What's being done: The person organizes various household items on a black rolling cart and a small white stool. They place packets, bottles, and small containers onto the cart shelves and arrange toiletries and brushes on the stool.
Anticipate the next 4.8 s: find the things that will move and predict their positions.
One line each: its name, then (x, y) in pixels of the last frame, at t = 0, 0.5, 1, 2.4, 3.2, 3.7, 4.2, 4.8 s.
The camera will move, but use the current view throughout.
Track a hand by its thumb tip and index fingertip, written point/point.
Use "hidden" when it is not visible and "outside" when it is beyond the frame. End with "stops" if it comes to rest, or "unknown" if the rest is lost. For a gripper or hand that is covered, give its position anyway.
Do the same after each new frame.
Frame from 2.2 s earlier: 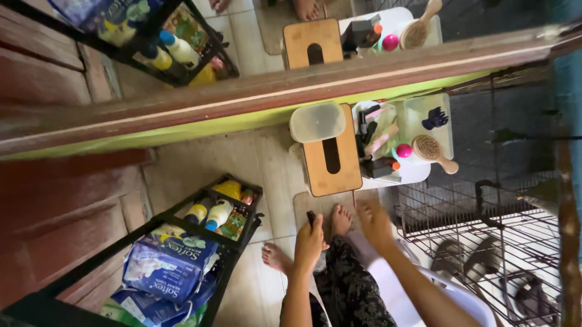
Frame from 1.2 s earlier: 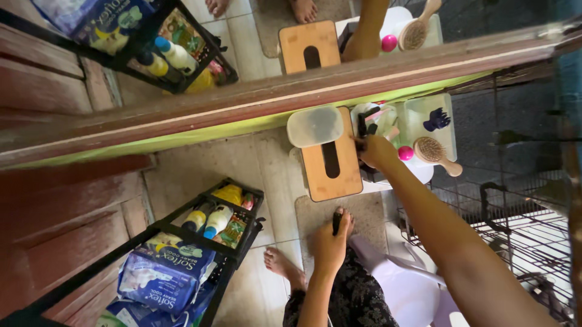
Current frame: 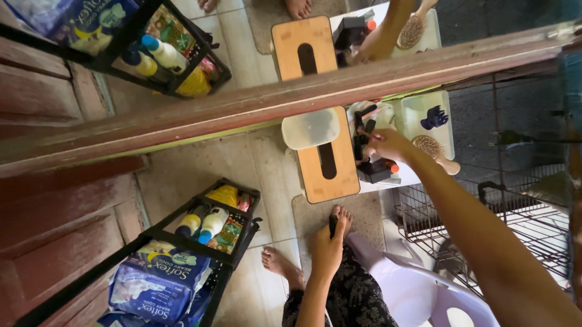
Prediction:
thin brown cosmetic pencil: (368, 134) hidden hidden outside outside outside outside outside
small pale gold clip: hidden hidden (373, 175) outside hidden hidden outside outside
small black stick-shaped item: (333, 225) (330, 226) hidden outside outside hidden hidden hidden
left hand: (342, 218)/(340, 208) (340, 220)/(341, 209) (328, 211)/(347, 218) outside outside outside outside outside
right hand: (368, 150)/(372, 147) (357, 162)/(354, 140) (378, 186)/(381, 186) outside outside outside outside outside

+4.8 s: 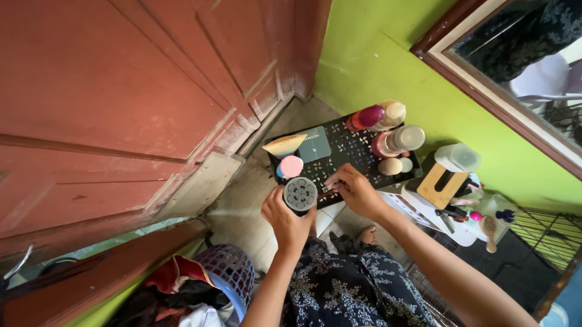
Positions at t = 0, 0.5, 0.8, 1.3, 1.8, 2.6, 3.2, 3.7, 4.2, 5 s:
clear jar of black hair ties: (299, 202) (388, 211) (429, 211) (326, 235) (334, 213) (524, 269) (510, 239) (507, 236) (499, 230) (466, 196)
round translucent patterned lid: (300, 193) (395, 206) (435, 207) (329, 233) (342, 210) (525, 276) (509, 245) (515, 253) (504, 247) (480, 210)
thin brown cosmetic pencil: (329, 192) (354, 186) (354, 186) (354, 186) (354, 186) (354, 186) hidden hidden hidden hidden
left hand: (316, 204)/(284, 187) (396, 228)/(376, 187) (423, 229)/(413, 186) (337, 251)/(315, 218) (343, 230)/(326, 190) (491, 281)/(517, 268) (490, 246)/(510, 233) (496, 249)/(513, 231) (489, 240)/(506, 222) (463, 206)/(471, 185)
right hand: (340, 189)/(330, 184) (379, 212)/(389, 181) (432, 210)/(433, 192) (314, 196)/(315, 187) (352, 197)/(347, 191) (527, 299)/(530, 269) (500, 244)/(519, 241) (509, 264)/(515, 242) (505, 254)/(505, 232) (489, 217)/(489, 200)

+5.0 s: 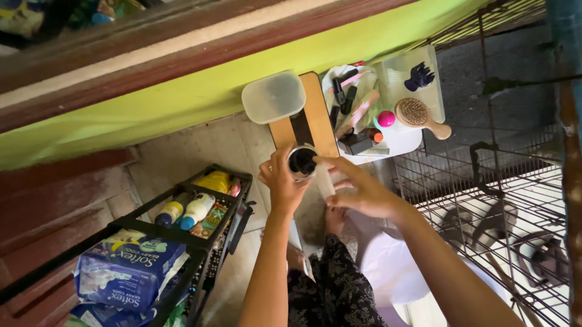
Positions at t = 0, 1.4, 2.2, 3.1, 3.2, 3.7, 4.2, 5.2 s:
clear jar of black hair ties: (302, 163) (304, 156) (304, 156) (304, 156) (304, 156) (303, 153) (300, 167) outside
round translucent patterned lid: (324, 182) (311, 125) stops
long pink case: (357, 114) (357, 114) (357, 114) (357, 114) (357, 114) (357, 114) (363, 105) outside
black rectangular box: (356, 144) (420, 154) (418, 134) (417, 127) stops
small brown bottle with orange cap: (373, 136) (373, 136) (388, 136) (387, 127) stops
left hand: (314, 176)/(291, 145) (381, 195)/(376, 181) (400, 138)/(394, 124) (332, 191)/(334, 189) (318, 187)/(319, 184) (317, 164)/(285, 142) (314, 175)/(281, 153) outside
right hand: (329, 203)/(316, 160) (440, 161)/(440, 141) (412, 135)/(438, 111) (350, 138)/(355, 135) (356, 142)/(361, 140) (330, 145)/(334, 138) (341, 121)/(342, 117) outside

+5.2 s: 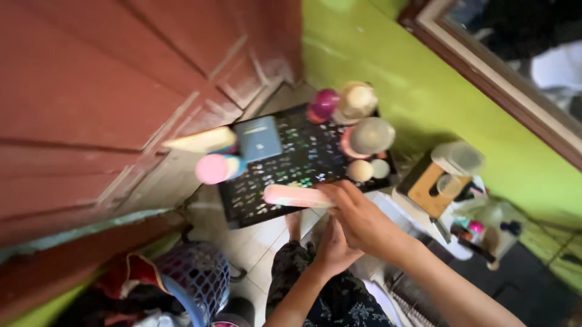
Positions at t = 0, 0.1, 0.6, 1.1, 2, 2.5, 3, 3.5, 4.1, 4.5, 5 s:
clear jar of black hair ties: (361, 237) (348, 242) (341, 232) (346, 230) (457, 204) (466, 200) (483, 210) (498, 220) (491, 197) (483, 192) (480, 193)
round translucent patterned lid: (448, 185) (448, 185) (448, 185) (448, 185) (461, 184) (460, 202) (449, 218) (449, 232) (448, 206) (440, 206) (437, 207)
long pink case: (300, 196) (280, 205) (269, 196) (270, 198) (327, 166) stops
left hand: (371, 246)/(347, 206) (361, 248)/(334, 211) (348, 250)/(325, 214) (353, 244)/(328, 204) (463, 217)/(463, 187) (472, 212)/(473, 186) (485, 224)/(504, 200) (496, 232)/(522, 214) (495, 209)/(510, 186) (488, 204)/(494, 178) (486, 204)/(493, 178)
right hand: (338, 220)/(325, 191) (321, 218)/(297, 192) (298, 202)/(275, 184) (293, 199)/(276, 189) (474, 186)/(517, 183) (502, 199)/(514, 197) (503, 225)/(517, 199) (504, 222)/(481, 234) (510, 198)/(501, 201) (519, 186)/(525, 178) (527, 192)/(527, 193)

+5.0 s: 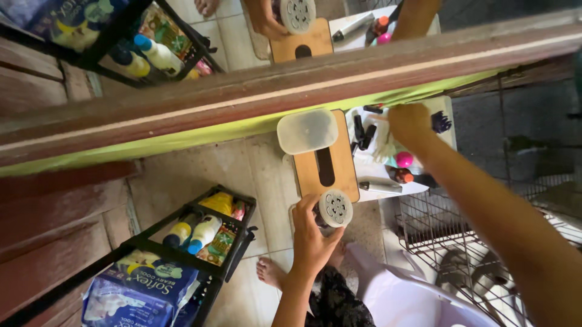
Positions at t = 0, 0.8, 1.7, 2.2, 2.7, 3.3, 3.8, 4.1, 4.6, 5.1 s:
clear jar of black hair ties: (328, 213) (340, 230) (341, 230) (340, 230) (348, 237) (360, 311) outside hidden hidden outside
round translucent patterned lid: (336, 208) (347, 224) (349, 225) (346, 225) (355, 231) (367, 300) outside hidden hidden hidden
thin pink eyebrow razor: (378, 117) (381, 125) (393, 124) (361, 140) hidden hidden hidden hidden hidden hidden
small white-handled scissors: (384, 149) (384, 151) (398, 161) (397, 183) (396, 206) hidden hidden hidden hidden hidden
left hand: (344, 222)/(318, 194) (359, 239)/(331, 211) (359, 241)/(332, 212) (357, 242)/(329, 213) (366, 250)/(338, 218) outside/(354, 294) outside unknown
right hand: (394, 117)/(396, 115) (386, 131)/(395, 132) (397, 146)/(391, 144) (366, 146)/(373, 139) (392, 174)/(392, 181) (349, 313)/(378, 285) unknown

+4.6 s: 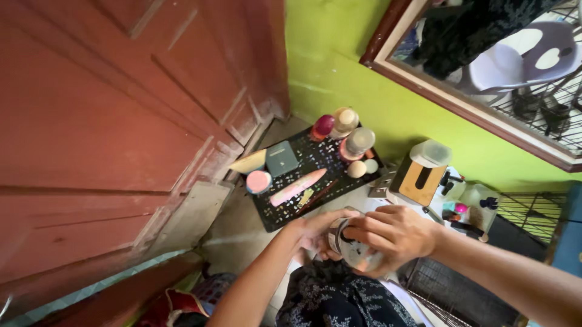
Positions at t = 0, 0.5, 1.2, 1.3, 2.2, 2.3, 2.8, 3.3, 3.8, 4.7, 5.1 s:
clear jar of black hair ties: (343, 238) (344, 217) (330, 214) (333, 209) (280, 215) (280, 215) (267, 224) (270, 221) (293, 209) (292, 208) (298, 209)
round translucent patterned lid: (360, 250) (378, 244) (339, 220) (343, 212) (306, 175) (309, 169) (317, 162) (320, 156) (312, 173) (302, 189) (307, 211)
thin pink eyebrow razor: hidden (355, 229) (332, 227) (341, 216) hidden hidden hidden (293, 200) hidden hidden hidden
left hand: (355, 210)/(353, 244) (335, 190)/(356, 213) (331, 184)/(355, 200) (331, 181)/(356, 202) (263, 204)/(287, 211) (261, 206)/(285, 212) (247, 212)/(274, 217) (251, 210)/(276, 216) (272, 198)/(295, 202) (272, 196)/(293, 200) (290, 205)/(299, 195)
right hand: (353, 265)/(351, 231) (372, 267)/(344, 204) (327, 238)/(330, 195) (332, 231)/(337, 186) (307, 171)/(312, 154) (310, 165)/(306, 150) (299, 215)/(295, 208) (311, 152)/(326, 143) (309, 199)/(317, 179) (302, 209)/(297, 171) (305, 219)/(307, 192)

